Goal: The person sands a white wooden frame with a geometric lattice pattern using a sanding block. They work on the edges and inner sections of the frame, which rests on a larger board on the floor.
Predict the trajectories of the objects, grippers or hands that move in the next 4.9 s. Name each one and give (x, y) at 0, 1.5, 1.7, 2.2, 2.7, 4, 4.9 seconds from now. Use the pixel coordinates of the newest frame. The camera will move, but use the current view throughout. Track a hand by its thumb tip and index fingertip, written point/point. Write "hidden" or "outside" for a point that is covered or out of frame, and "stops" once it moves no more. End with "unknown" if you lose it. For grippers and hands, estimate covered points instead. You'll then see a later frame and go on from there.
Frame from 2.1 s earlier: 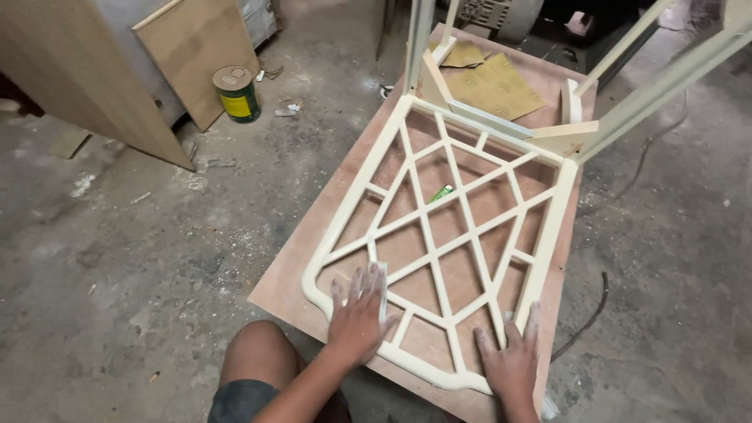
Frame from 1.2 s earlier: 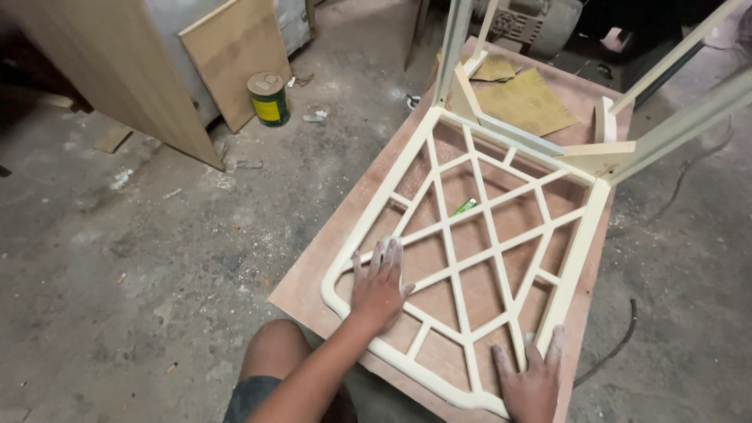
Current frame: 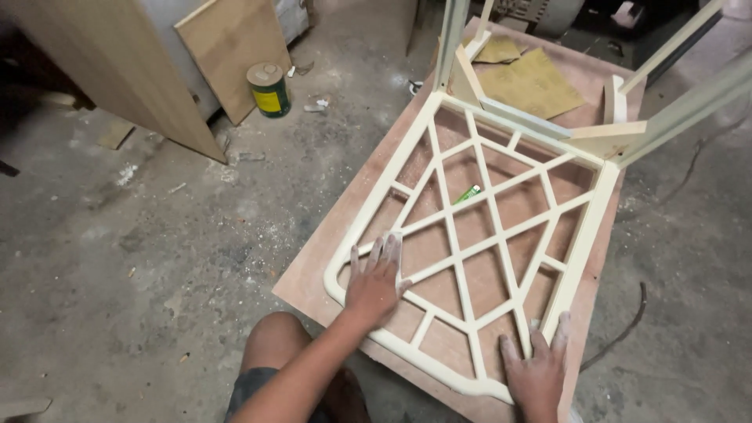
small folded sandpaper block: (394, 253) (397, 244) (398, 242) (401, 269) (395, 232) (401, 272) (400, 272)
left hand: (411, 271)/(398, 231) (417, 273)/(401, 233) (416, 264)/(402, 225) (416, 293)/(407, 249) (411, 262)/(402, 222) (417, 296)/(410, 253) (417, 301)/(407, 257)

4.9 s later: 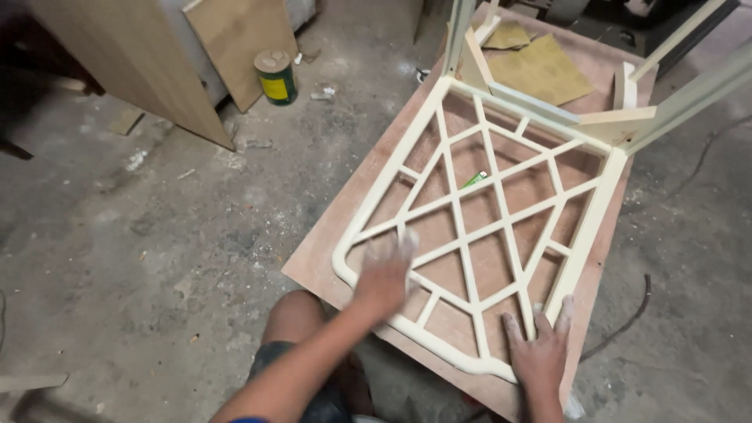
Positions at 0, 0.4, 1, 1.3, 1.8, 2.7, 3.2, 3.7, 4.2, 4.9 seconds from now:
small folded sandpaper block: (408, 249) (442, 359) (462, 280) (400, 248) (408, 225) (397, 224) (398, 221) (404, 219) (392, 221) (401, 221)
left hand: (423, 277)/(415, 235) (436, 348)/(429, 354) (382, 205)/(377, 171) (365, 190)/(365, 187) (361, 190)/(355, 178) stops
right hand: (507, 312)/(533, 306) (449, 354)/(458, 340) (453, 290)/(459, 288) (382, 272)/(394, 236) (394, 248)/(404, 220) (373, 245)/(394, 213) (380, 247)/(393, 220) (383, 238)/(404, 210) (375, 241)/(393, 212) (388, 240)/(401, 213)

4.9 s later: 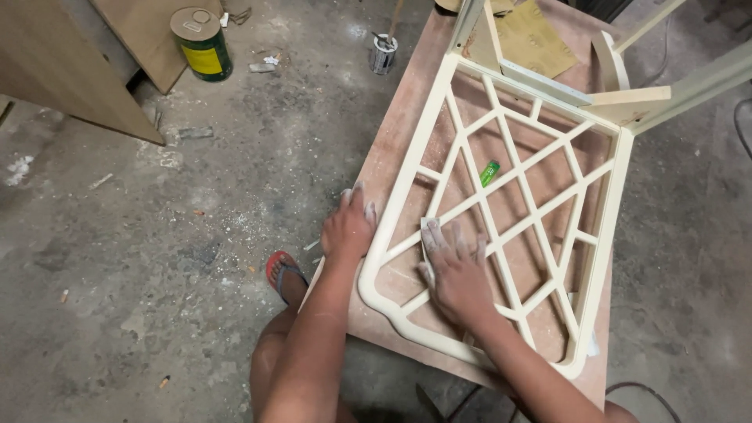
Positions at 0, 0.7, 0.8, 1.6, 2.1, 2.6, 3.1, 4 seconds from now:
small folded sandpaper block: (429, 237) (537, 210) (533, 208) (501, 207) (510, 258) (499, 245) (519, 242) (486, 195)
right hand: (419, 261)/(424, 226) (513, 212)/(514, 213) (512, 212)/(521, 215) (505, 224)/(503, 209) (503, 259)/(502, 251) (501, 254)/(498, 246) (523, 259)/(513, 244) (482, 203)/(490, 204)

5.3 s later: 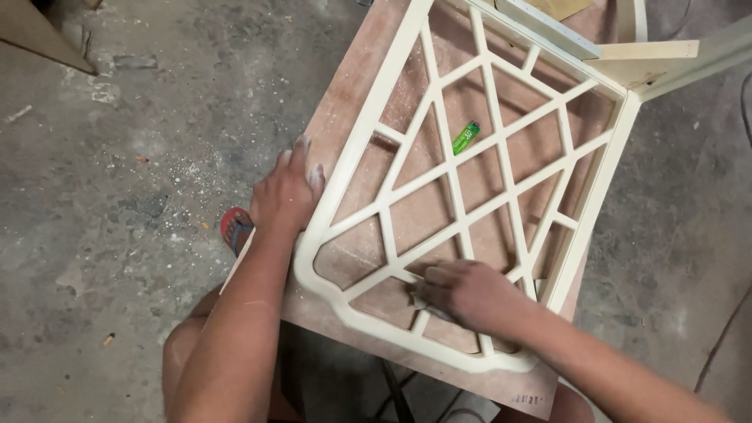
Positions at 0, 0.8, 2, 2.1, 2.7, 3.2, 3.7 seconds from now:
small folded sandpaper block: (428, 301) (487, 315) (474, 213) (497, 194) (509, 194) (512, 193) (518, 121)
right hand: (422, 306)/(425, 298) (476, 316)/(479, 309) (468, 249)/(468, 245) (489, 228)/(481, 224) (505, 195)/(503, 189) (515, 197)/(514, 187) (506, 156)/(502, 150)

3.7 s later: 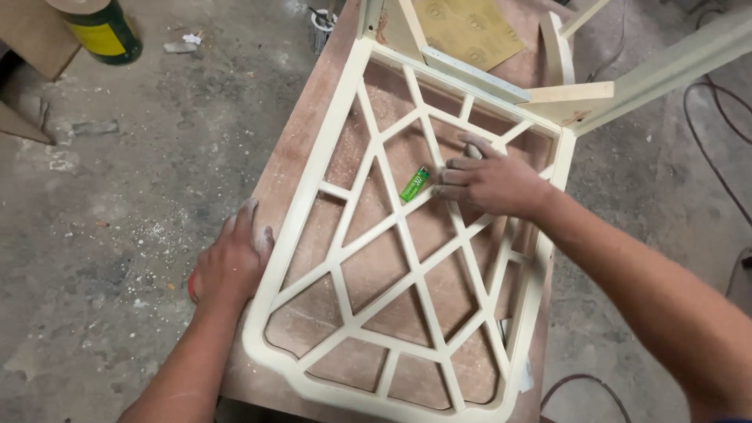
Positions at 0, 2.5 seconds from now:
small folded sandpaper block: (458, 168) outside
left hand: (268, 230)/(251, 202) outside/(389, 388)
right hand: (452, 202)/(447, 196) outside

